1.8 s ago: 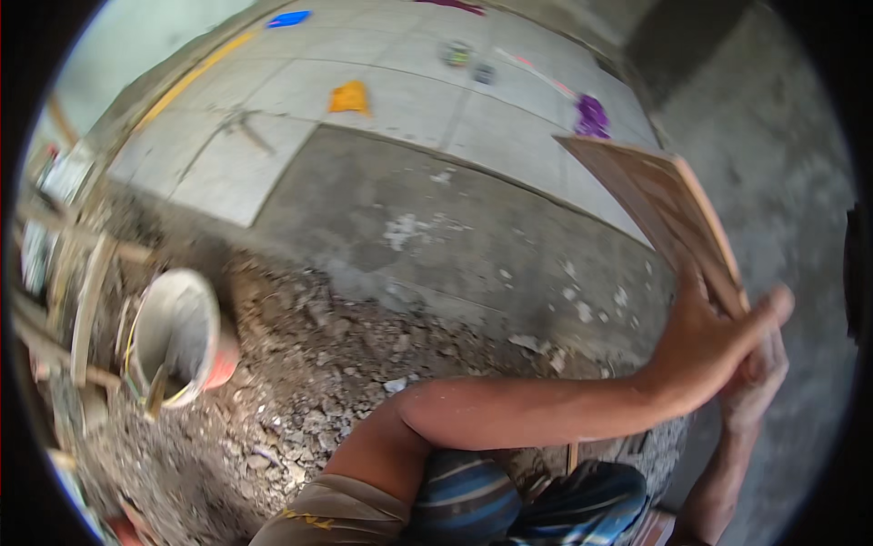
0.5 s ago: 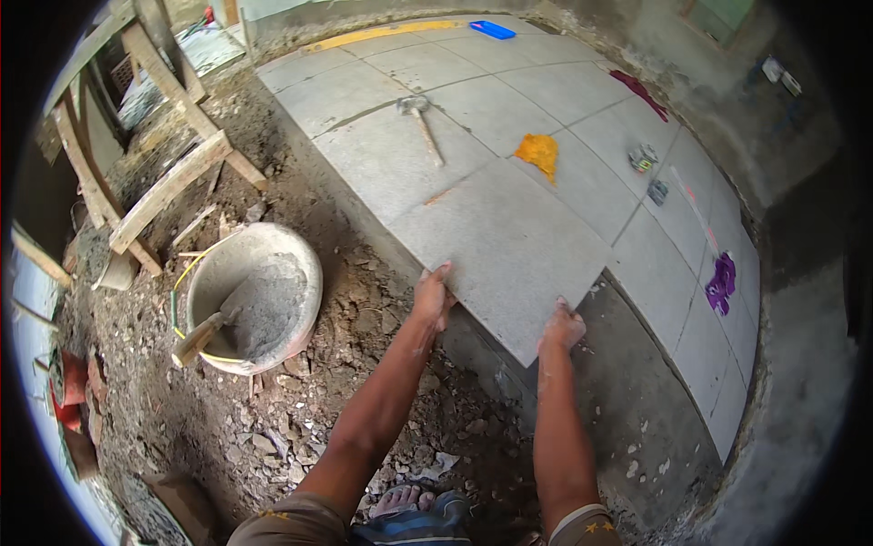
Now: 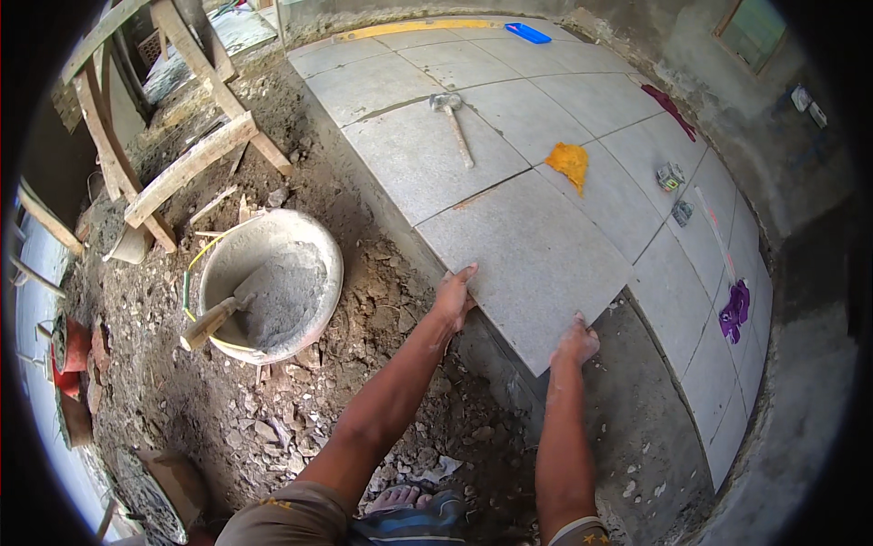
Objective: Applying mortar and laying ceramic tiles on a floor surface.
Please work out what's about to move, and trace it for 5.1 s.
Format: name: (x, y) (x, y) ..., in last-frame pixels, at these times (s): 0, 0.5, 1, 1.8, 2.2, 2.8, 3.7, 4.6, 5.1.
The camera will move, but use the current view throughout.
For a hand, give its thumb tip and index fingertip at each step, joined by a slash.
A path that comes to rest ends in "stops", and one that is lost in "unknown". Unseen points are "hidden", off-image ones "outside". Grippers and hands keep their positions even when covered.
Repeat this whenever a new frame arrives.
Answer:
rubber mallet with wooden handle: (454, 124) (454, 124) (454, 124) (454, 124) (454, 124) (454, 124) (494, 192) (457, 196) (461, 194)
left hand: (472, 265)/(475, 265) (474, 276)/(473, 282) (490, 334)/(469, 315) (459, 357)/(443, 335) (472, 274)/(447, 229) (477, 215)/(457, 195) (537, 255)/(540, 255) (412, 218)/(388, 210) (415, 217)/(391, 212)
right hand: (578, 311)/(575, 317) (580, 313)/(575, 319) (590, 311)/(587, 317) (701, 282)/(718, 273) (722, 411)/(735, 391) (691, 445)/(694, 437) (561, 247)/(555, 253) (467, 212)/(474, 194) (469, 199)/(474, 193)

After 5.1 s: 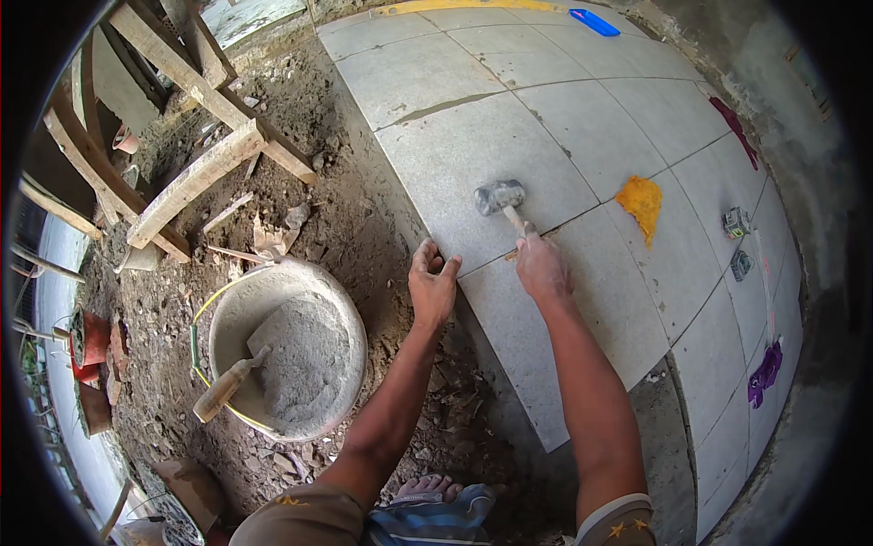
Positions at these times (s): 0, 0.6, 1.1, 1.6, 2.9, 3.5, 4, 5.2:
rubber mallet with wooden handle: (511, 217) (590, 333) (628, 365) (647, 387) (648, 424) (643, 446) (651, 455) hidden
left hand: (457, 258)/(429, 243) (286, 184)/(243, 170) (104, 159)/(106, 139) outside (363, 363)/(364, 296) (421, 468)/(412, 400) (162, 71)/(112, 62) (93, 220)/(88, 206)
right hand: (522, 243)/(529, 233) (594, 363)/(592, 366) (636, 408)/(638, 390) (656, 424)/(652, 423) (643, 445)/(636, 454) (630, 458)/(622, 469) (632, 465)/(625, 476) (643, 464)/(627, 472)

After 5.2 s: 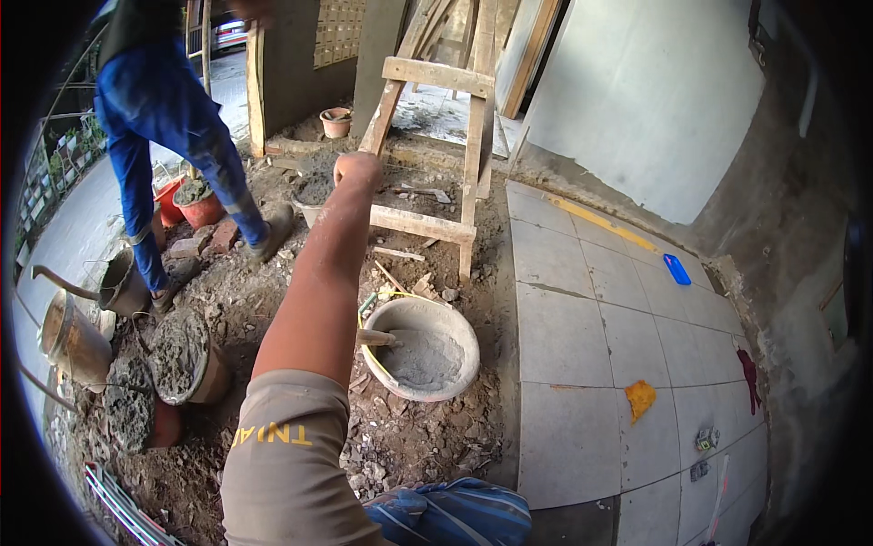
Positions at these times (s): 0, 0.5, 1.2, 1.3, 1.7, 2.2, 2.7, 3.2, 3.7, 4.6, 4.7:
rubber mallet with wooden handle: hidden outside outside outside outside outside (602, 478) (599, 444) (590, 445) (589, 457) (600, 459)
left hand: (370, 183)/(365, 168) (353, 158)/(350, 149) (375, 151)/(369, 138) (368, 153)/(365, 138) (405, 199)/(400, 178) (542, 434)/(557, 403) (563, 424)/(565, 383) unknown
right hand: outside outside outside outside outside outside (586, 495)/(573, 497) (588, 458)/(585, 462) (577, 462)/(570, 470) (580, 476)/(577, 482) (583, 476)/(580, 483)

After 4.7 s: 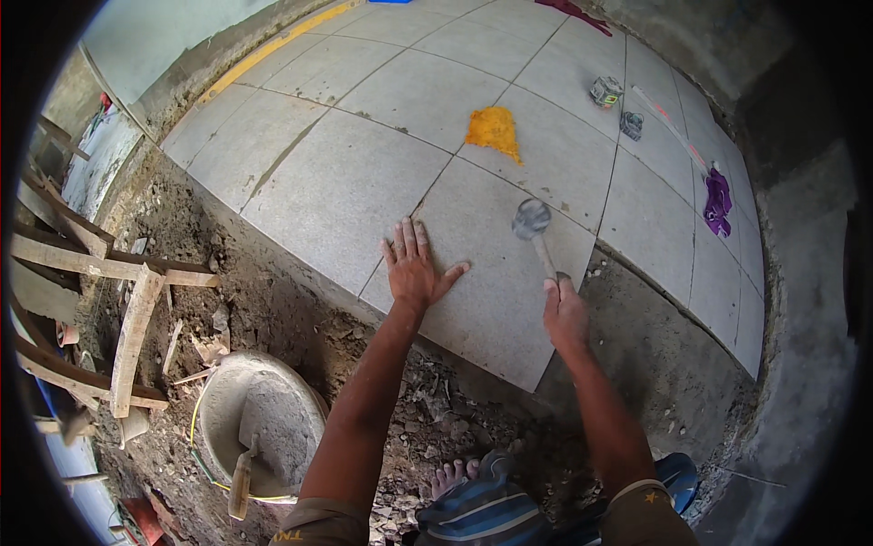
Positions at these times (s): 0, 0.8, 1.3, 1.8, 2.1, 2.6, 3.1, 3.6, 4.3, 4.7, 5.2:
rubber mallet with wooden handle: (539, 243) (501, 214) (501, 221) (550, 243) (531, 242) (487, 231) (479, 216) (575, 316) (542, 296) (535, 284) (535, 285)
left hand: (466, 263)/(415, 219) (478, 278)/(431, 222) (469, 278)/(423, 222) stops
right hand: (547, 283)/(552, 287) (514, 253)/(524, 258) (512, 259)/(522, 261) (555, 280)/(557, 284) (541, 284)/(545, 287) (507, 258)/(512, 261) (493, 263)/(504, 265) (573, 353)/(570, 346) (554, 333)/(555, 333) (547, 319)/(551, 319) (545, 319)/(550, 316)

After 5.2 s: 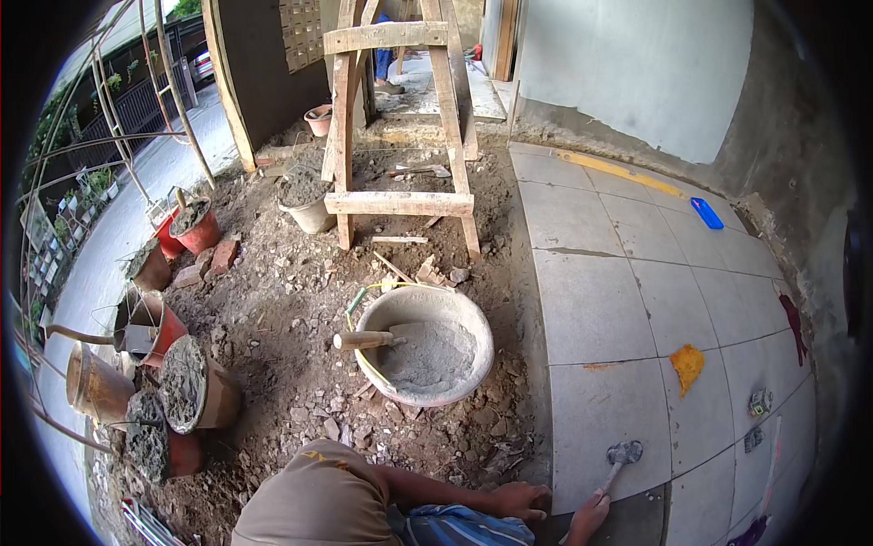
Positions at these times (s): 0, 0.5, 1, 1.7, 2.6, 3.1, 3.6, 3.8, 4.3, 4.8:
rubber mallet with wooden handle: (617, 468) (619, 459) (616, 463) (618, 466) (622, 451) (618, 450) (619, 453) (612, 449) (623, 461) (615, 458)
left hand: (541, 519)/(549, 498) (546, 497)/(541, 486) (553, 488)/(540, 486) (526, 488)/(518, 486) (397, 127)/(386, 118) (405, 81)/(397, 84) (443, 149)/(419, 147) (368, 4)/outside (367, 92)/(361, 84) (622, 194)/(605, 179)
right hand: (600, 491)/(600, 495) (605, 482)/(597, 489) (600, 486)/(593, 493) (604, 489)/(599, 496) (615, 468)/(606, 479) (610, 468)/(604, 476) (611, 466)/(609, 471) (604, 460)/(603, 462) (611, 478)/(607, 485) (604, 477)/(596, 482)

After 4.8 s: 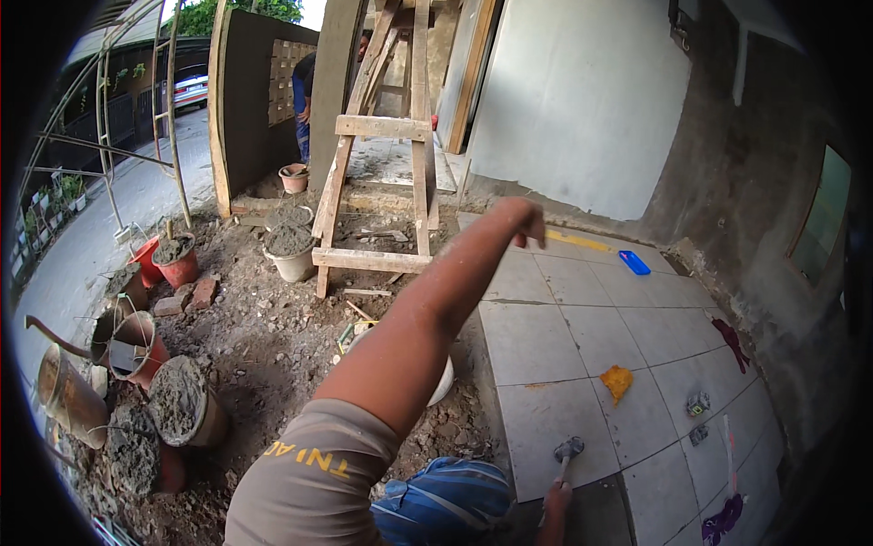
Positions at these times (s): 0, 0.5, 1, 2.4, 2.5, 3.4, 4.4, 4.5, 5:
rubber mallet with wooden handle: (565, 463) (565, 463) (561, 466) (564, 464) (560, 463) (550, 478) (581, 420) (581, 422) (577, 414)
left hand: (538, 251)/(528, 241) (465, 230)/(464, 223) (296, 221)/(291, 217) (369, 152)/(366, 112) (376, 67)/(372, 27) (545, 423)/(549, 393) unknown
right hand: (558, 478)/(552, 486) (558, 481)/(555, 488) (557, 481)/(551, 491) (555, 482)/(555, 486) (552, 480)/(551, 486) (535, 501)/(530, 510) (571, 444)/(572, 450) (571, 444)/(571, 451) (569, 436)/(569, 442)

